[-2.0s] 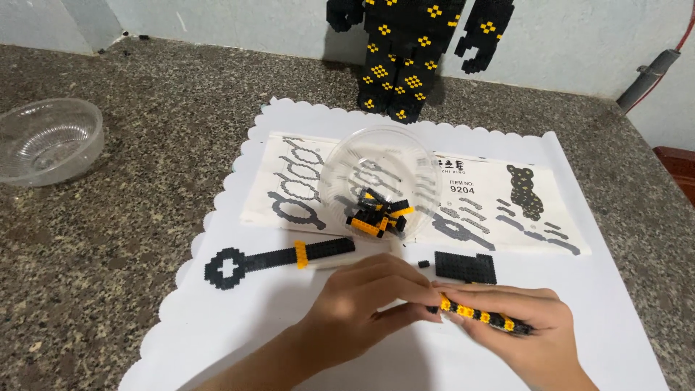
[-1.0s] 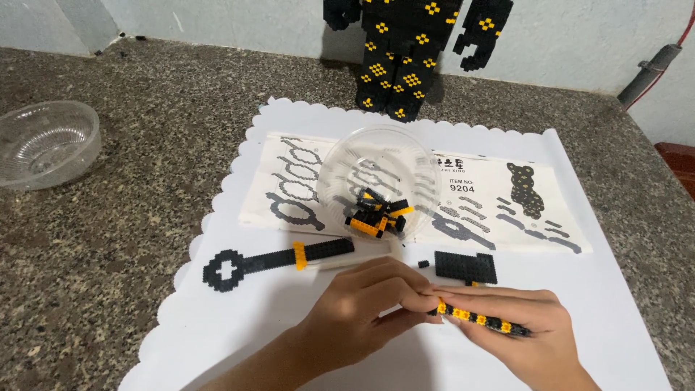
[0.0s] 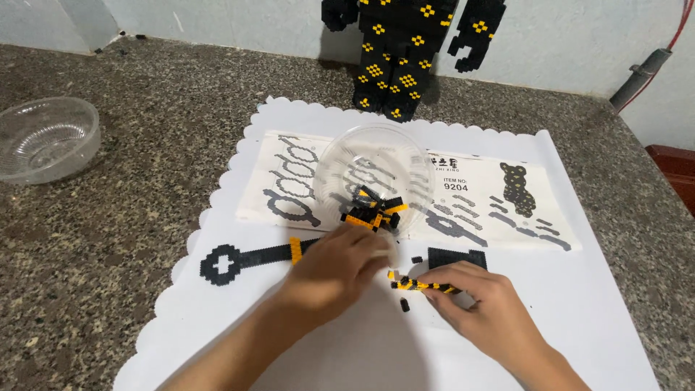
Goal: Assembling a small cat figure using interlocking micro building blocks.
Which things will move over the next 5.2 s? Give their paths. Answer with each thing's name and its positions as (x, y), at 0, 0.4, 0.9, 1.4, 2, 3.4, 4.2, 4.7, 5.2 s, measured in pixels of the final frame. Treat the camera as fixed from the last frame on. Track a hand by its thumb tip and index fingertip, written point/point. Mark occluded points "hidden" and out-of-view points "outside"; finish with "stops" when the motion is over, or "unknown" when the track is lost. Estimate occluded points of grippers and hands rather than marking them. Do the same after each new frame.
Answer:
black and yellow lettered block plate: (424, 286) (420, 282) (426, 288) (425, 288) (410, 284) stops
small white plastic mallet: (386, 247) (386, 248) (412, 271) (410, 271) (409, 262) (413, 256) (410, 262) stops
left hand: (386, 261)/(387, 251) (359, 260)/(386, 253) (392, 278)/(406, 264) (391, 276)/(407, 265) (392, 269)/(403, 258) (398, 265)/(406, 254) (397, 274)/(405, 262) (389, 276)/(405, 254) (389, 277)/(408, 256)
right hand: (426, 296)/(417, 285) (413, 292)/(403, 273) (412, 292)/(408, 284) (412, 292)/(404, 282) (411, 297)/(402, 274) (415, 289)/(416, 284) stops

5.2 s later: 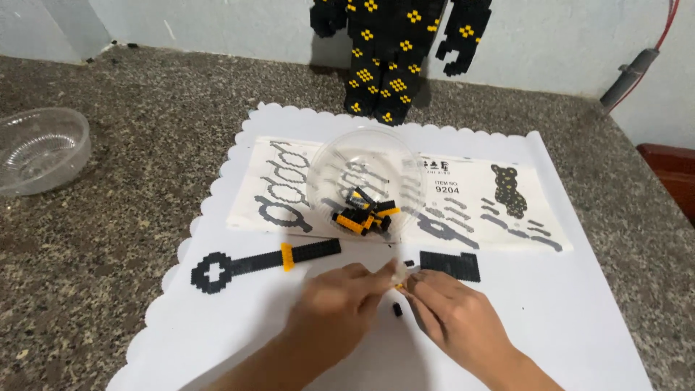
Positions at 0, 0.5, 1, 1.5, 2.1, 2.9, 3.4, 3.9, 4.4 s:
black and yellow lettered block plate: (403, 287) (404, 286) (404, 289) (404, 287) (417, 291) (432, 281) (423, 279) stops
small white plastic mallet: (399, 274) (403, 268) (405, 267) (397, 270) (389, 255) (384, 253) (379, 246) (381, 252) (384, 257)
left hand: (380, 284)/(398, 263) (386, 289)/(400, 258) (384, 288)/(400, 255) (377, 290)/(395, 266) (378, 268)/(383, 256) (375, 260)/(377, 255) (373, 258)/(374, 252) (372, 259)/(375, 253) (375, 263)/(372, 263)
right hand: (410, 296)/(408, 290) (411, 300)/(404, 283) (411, 302)/(401, 292) (406, 298)/(403, 290) (405, 298)/(400, 284) (429, 270)/(423, 259) (431, 273)/(426, 255) (429, 274)/(423, 257) (420, 282)/(406, 267)

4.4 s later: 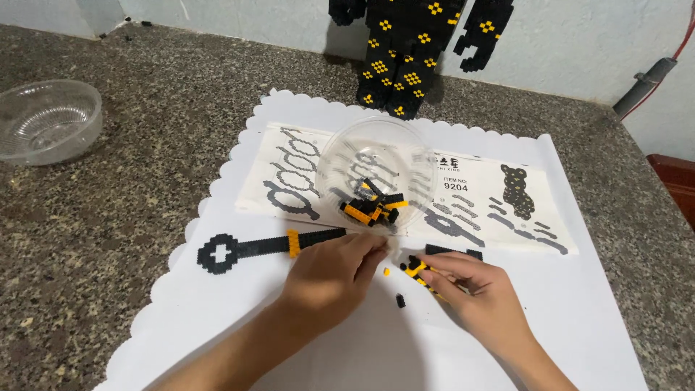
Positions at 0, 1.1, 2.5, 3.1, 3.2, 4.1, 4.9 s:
black and yellow lettered block plate: (426, 276) (430, 279) (440, 287) (440, 287) (438, 288) (431, 281) (408, 260)
small white plastic mallet: (390, 247) (391, 253) (415, 263) (405, 272) (411, 260) (401, 257) (354, 261)
tiny yellow brick: (387, 272) (387, 272) (411, 283) (412, 282) (410, 282) hidden hidden
left hand: (380, 251)/(378, 252) (382, 257)/(382, 257) (395, 285)/(416, 254) (393, 294)/(401, 267) (389, 283)/(410, 257) (373, 284)/(390, 251) (396, 260)/(411, 243)
right hand: (424, 274)/(411, 258) (414, 282)/(409, 264) (421, 292)/(420, 281) (419, 290)/(420, 281) (417, 291)/(420, 280) (418, 283)/(419, 268) (422, 278)/(424, 239)

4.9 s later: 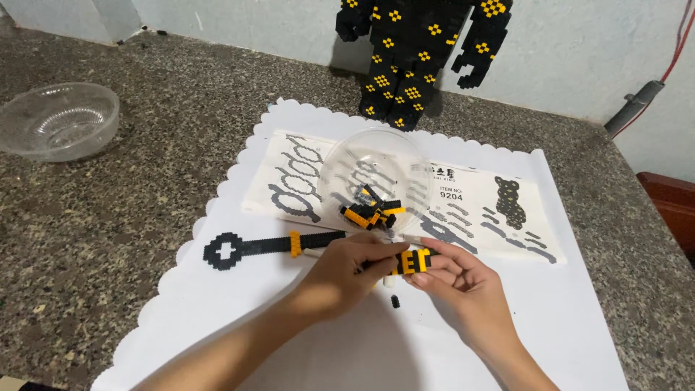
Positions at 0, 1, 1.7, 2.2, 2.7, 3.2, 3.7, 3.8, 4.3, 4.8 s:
black and yellow lettered block plate: (404, 262) (416, 246) (421, 248) (392, 261) (394, 272) (386, 275) stops
tiny yellow and black brick stack: hidden hidden hidden (445, 281) (443, 284) (423, 317) (422, 301) (426, 289) (417, 282) (419, 280)
left hand: (393, 260)/(407, 245) (386, 264)/(389, 260) (410, 266)/(413, 230) (380, 258)/(387, 249) (381, 270)/(384, 265) (386, 266)/(386, 257) (391, 264)/(389, 265) (396, 266)/(398, 260) (413, 283)/(420, 277) (403, 279)/(421, 281)
right hand: (417, 280)/(420, 243) (441, 265)/(442, 240) (434, 269)/(436, 244) (455, 287)/(441, 280) (439, 290)/(430, 281) (431, 276)/(428, 275) (425, 305)/(417, 302) (429, 299)/(419, 286) (422, 292)/(433, 272) (430, 285)/(439, 272)

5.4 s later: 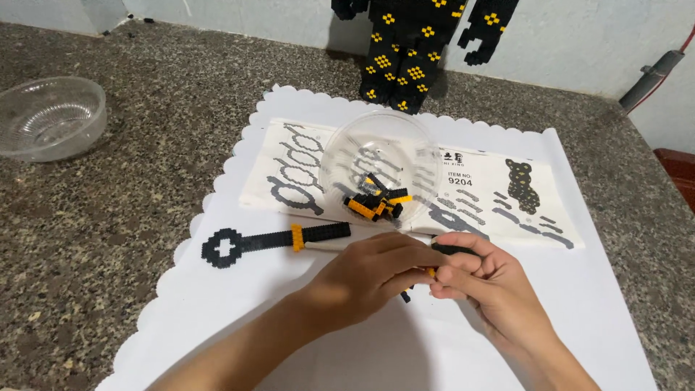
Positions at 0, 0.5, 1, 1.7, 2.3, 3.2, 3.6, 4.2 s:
tiny yellow and black brick stack: (431, 272) (429, 264) (427, 257) (429, 263) (430, 268) (434, 271) (436, 272) hidden
left hand: (428, 276)/(442, 264) (406, 274)/(437, 276) (419, 253)/(432, 244) (423, 259)/(436, 254) (426, 268)/(432, 267) (429, 279)/(438, 282) (434, 276)/(438, 267) (430, 285)/(429, 291)
right hand: (439, 272)/(434, 243) (439, 276)/(433, 251) (430, 269)/(428, 245) (436, 266)/(434, 260) (438, 271)/(431, 242) (435, 278)/(422, 252) (443, 266)/(426, 238) (434, 284)/(420, 249)

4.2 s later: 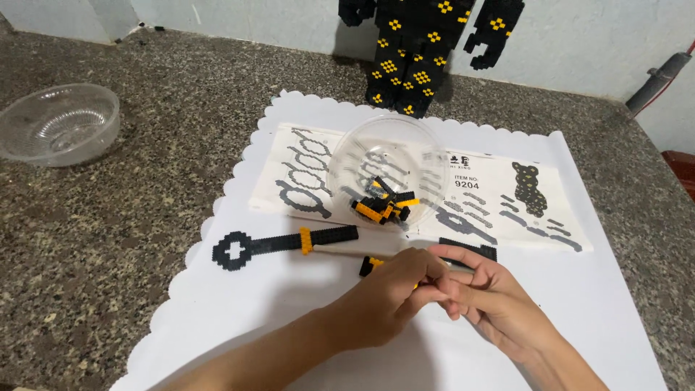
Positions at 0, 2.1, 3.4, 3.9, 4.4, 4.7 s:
left hand: (439, 288)/(438, 294) (369, 200)/(382, 197) (370, 206)/(382, 203) (370, 208)/(382, 204) (371, 211)/(381, 203) (384, 225)/(392, 221)

